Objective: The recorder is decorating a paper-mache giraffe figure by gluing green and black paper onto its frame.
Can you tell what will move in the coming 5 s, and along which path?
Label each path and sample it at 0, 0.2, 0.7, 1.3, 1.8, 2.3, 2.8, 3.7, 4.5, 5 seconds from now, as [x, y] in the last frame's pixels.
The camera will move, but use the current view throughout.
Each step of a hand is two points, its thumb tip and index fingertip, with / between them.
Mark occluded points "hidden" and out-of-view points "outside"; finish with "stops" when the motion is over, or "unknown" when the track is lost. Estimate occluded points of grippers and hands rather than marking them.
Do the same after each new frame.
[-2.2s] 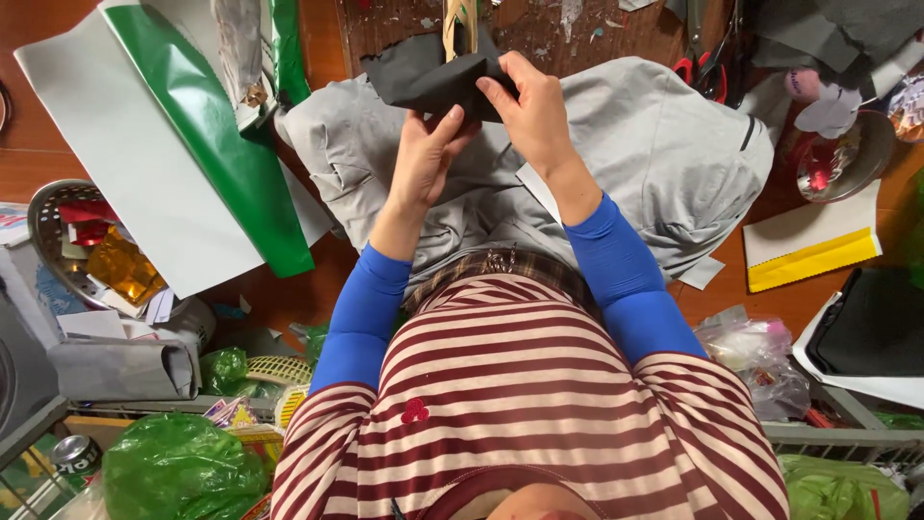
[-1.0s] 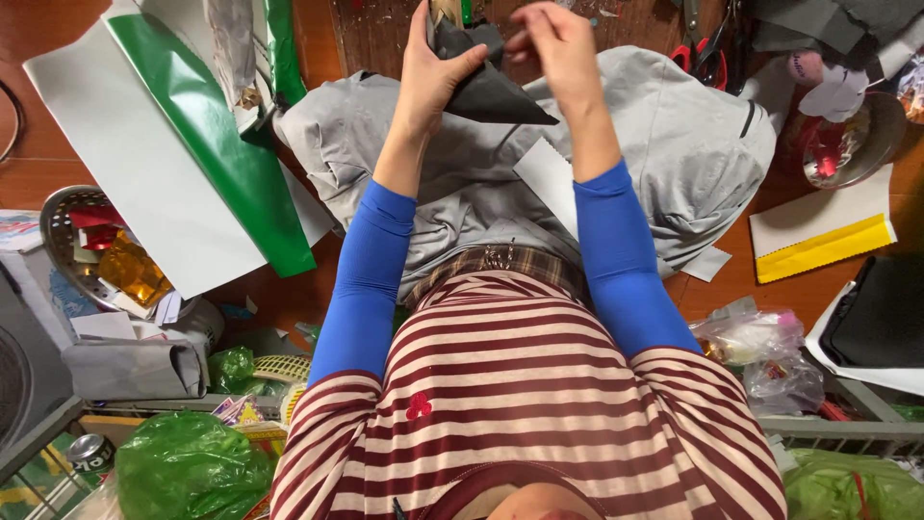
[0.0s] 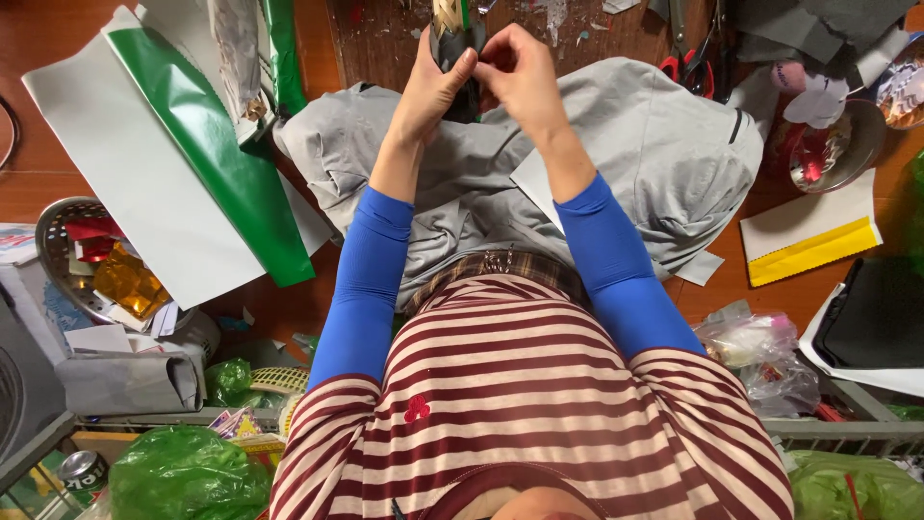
paper-mache giraffe figure: [448, 14] [451, 27] [447, 16] outside outside outside outside outside outside outside
black paper piece: [459, 69] [459, 77] [460, 86] [466, 95] [466, 89] [467, 84] [473, 96] [456, 98] [463, 112] [463, 112]
green paper strip with white back: [536, 185] [536, 185] [564, 203] [579, 187] [714, 145] outside [814, 126] [587, 57] [578, 32] [602, 59]
left hand: [472, 54]/[454, 18] [479, 60]/[463, 29] [479, 61]/[466, 44] [486, 65]/[475, 48] [485, 65]/[473, 43] [488, 56]/[478, 35] [492, 66]/[490, 41] [369, 39]/[403, 37] [412, 42]/[431, 60] [431, 63]/[435, 32]
right hand: [475, 63]/[483, 55] [477, 77]/[474, 59] [560, 199]/[565, 148] [573, 152]/[585, 151] [762, 79]/[761, 79] outside outside [468, 79]/[440, 63] [506, 55]/[503, 49] [502, 59]/[502, 55]

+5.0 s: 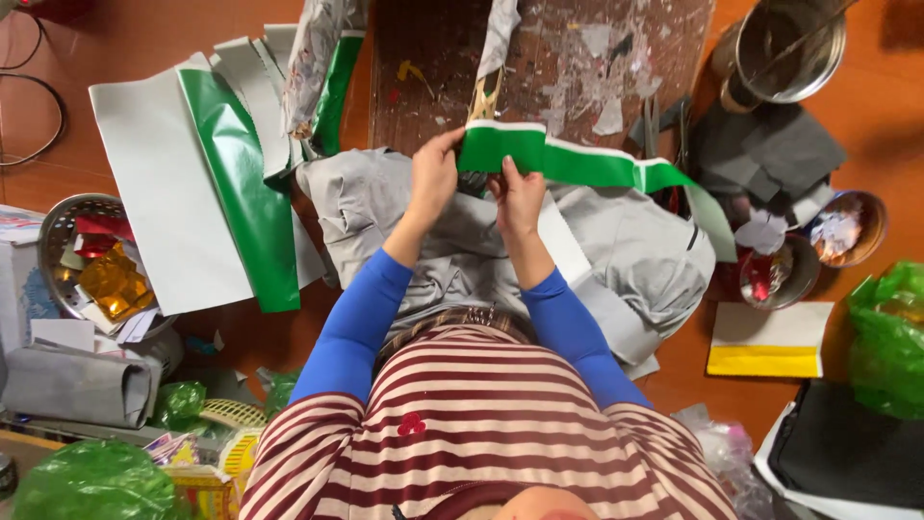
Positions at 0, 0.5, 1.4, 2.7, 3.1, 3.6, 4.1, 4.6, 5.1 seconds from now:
paper-mache giraffe figure: [498, 36] outside outside outside outside outside outside [486, 25] [505, 31]
green paper strip with white back: [585, 163] [592, 160] [537, 139] [566, 134] [582, 146] [535, 145] [456, 123] [486, 88] [539, 98]
left hand: [452, 147]/[460, 126] [492, 156]/[462, 113] [472, 140]/[421, 90] [503, 148]/[470, 109] [492, 138]/[473, 116] [486, 146]/[453, 95] [423, 43]/outside [561, 107]/[574, 25] [495, 123]/[473, 81]
right hand: [508, 156]/[508, 154] [539, 156]/[528, 181] [482, 122]/[471, 113] [642, 142]/[632, 130] [500, 130]/[484, 130] [478, 106]/[463, 108] [469, 115]/[474, 117] [496, 113]/[501, 103] [518, 118]/[507, 132]

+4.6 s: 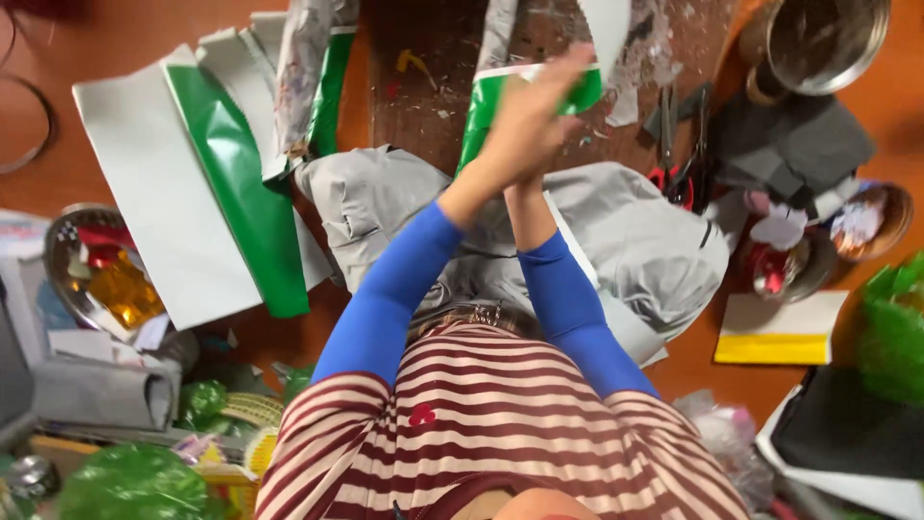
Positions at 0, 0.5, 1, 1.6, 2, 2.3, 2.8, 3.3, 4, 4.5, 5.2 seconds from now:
paper-mache giraffe figure: [498, 26] [517, 35] [522, 32] outside outside outside outside outside outside outside outside
black paper piece: hidden [472, 200] [480, 205] [477, 207] [472, 206] [475, 206] [475, 210] [478, 207] [474, 212] [464, 214] [486, 219]
green paper strip with white back: [498, 94] [550, 102] [497, 121] [553, 64] [546, 74] [560, 49] [531, 77] [501, 95] [536, 43] [503, 77] [517, 98]
left hand: [576, 120]/[594, 45] [506, 127]/[483, 84] [506, 134]/[463, 74] [533, 69]/[508, 0] [522, 91]/[498, 50] [517, 93]/[499, 52] [517, 93]/[495, 57] [527, 107]/[486, 30] [549, 6]/outside [522, 54]/[503, 14] outside
right hand: [506, 115]/[511, 104] [529, 121]/[517, 135] [497, 69]/[487, 74] [538, 72]/[530, 71] [584, 81]/[574, 92] [553, 60]/[547, 68] [535, 74]/[540, 58] [502, 44]/[495, 45] [551, 40]/[540, 46] [548, 53]/[530, 74] outside

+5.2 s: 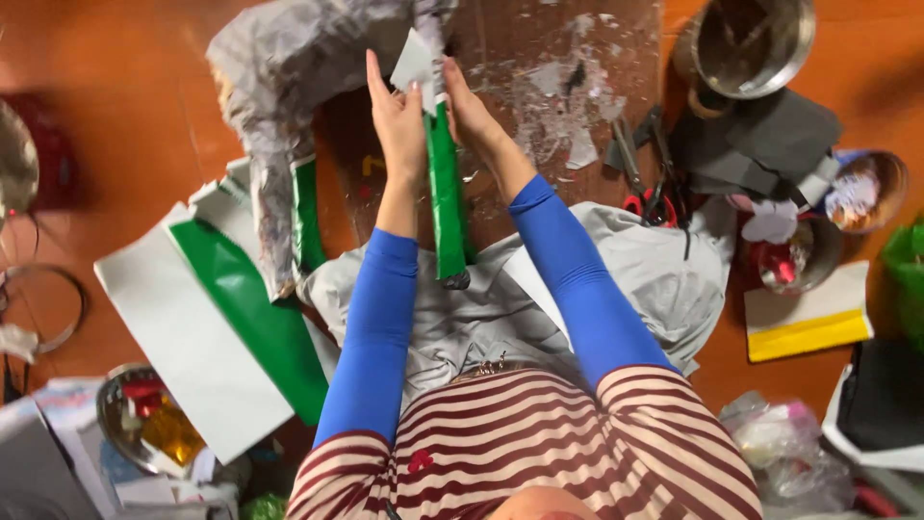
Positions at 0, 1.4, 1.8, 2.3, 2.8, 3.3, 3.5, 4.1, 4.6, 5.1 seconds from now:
paper-mache giraffe figure: [329, 43] [322, 51] [301, 60] [305, 58] [293, 62] [281, 56] [281, 51] [276, 51] [293, 62] [335, 42]
black paper piece: [455, 282] [431, 268] [439, 269] [446, 271] [439, 271] [423, 266] [419, 268] [419, 273] [426, 279] [448, 237]
green paper strip with white back: [445, 173] [421, 182] [428, 177] [425, 171] [417, 168] [406, 163] [401, 161] [404, 172] [409, 178] [436, 141]
wooden glue stick: hidden [669, 71] [617, 79] [410, 138] [649, 42] [677, 90] stops
left hand: [416, 90]/[367, 54] [397, 75]/[403, 63] [397, 82]/[398, 61] [401, 112]/[383, 60] [395, 106]/[368, 48] [365, 68]/[376, 50] [359, 69]/[372, 52] [399, 104]/[373, 87] [345, 222]/[340, 205] [258, 218]/[267, 201]
right hand: [446, 63]/[417, 76] [638, 122]/[629, 110] [615, 123]/[597, 124] [480, 155]/[465, 140] [646, 84]/[642, 71] [414, 122]/[406, 131] [405, 92]/[402, 94] [413, 90]/[405, 81] [387, 85]/[376, 80] [462, 198]/[429, 198]

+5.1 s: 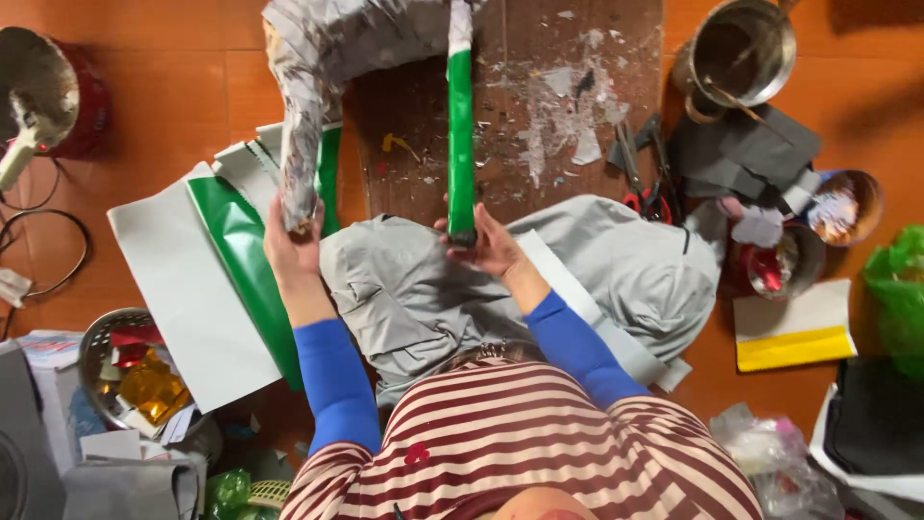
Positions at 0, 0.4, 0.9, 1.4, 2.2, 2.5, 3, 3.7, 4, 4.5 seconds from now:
paper-mache giraffe figure: [368, 32] [474, 66] [518, 121] stops
black paper piece: [462, 238] [663, 146] [658, 128] stops
green paper strip with white back: [461, 142] [647, 105] stops
black paper piece: [772, 147] [772, 147] [789, 132] [787, 143] [493, 218] [492, 219] [490, 209] [496, 199] [491, 201] [497, 212]
clear plastic bag of paper scraps: [765, 462] [765, 462] [765, 462] [765, 462] [765, 462] [765, 462] [765, 462] [765, 462] [720, 426] [734, 434]
left hand: [272, 200]/[282, 184] [478, 158]/[470, 133] [497, 229]/[501, 218] [496, 223]/[499, 215] [467, 218]/[480, 212] [465, 212]/[481, 211] [465, 208]/[481, 210] [485, 190]/[486, 189] [479, 191]/[477, 184] [486, 202]/[485, 197]
right hand: [483, 201]/[448, 198] [699, 146]/[676, 138] [803, 155]/[822, 120] [761, 180]/[775, 188] [522, 247]/[517, 263] [490, 328]/[479, 317] [580, 255]/[580, 252] [768, 387]/[769, 397] [723, 392]/[743, 392] [727, 415]/[752, 423]

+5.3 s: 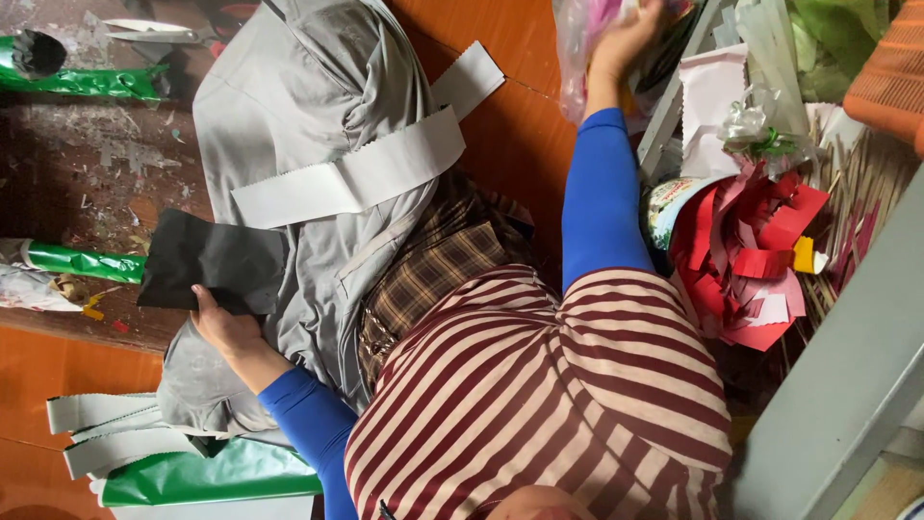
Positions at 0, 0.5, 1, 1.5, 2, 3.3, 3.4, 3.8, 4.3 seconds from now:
black paper piece: [212, 264] [214, 264] [213, 266] [207, 260] [210, 261] [224, 243] [227, 247] [230, 268] [195, 307]
clear plastic bag of paper scraps: [614, 51] [623, 61] [620, 55] [628, 57] [631, 63] outside outside [615, 35] [615, 35]
pale pink paper scrap: hidden hidden hidden hidden hidden outside outside outside [126, 314]
left hand: [193, 284]/[193, 269] [191, 286]/[195, 274] [190, 287]/[194, 279] [187, 282]/[190, 271] [192, 283]/[193, 268] [206, 267]/[205, 255] [211, 267]/[209, 255] [224, 288]/[220, 278] [192, 343]/[199, 328]
right hand: [636, 9]/outside [627, 18]/outside [641, 51]/[642, 48] [618, 75]/[628, 67] [648, 80]/[647, 74] outside outside [328, 11]/[315, 7] [204, 276]/[184, 270]

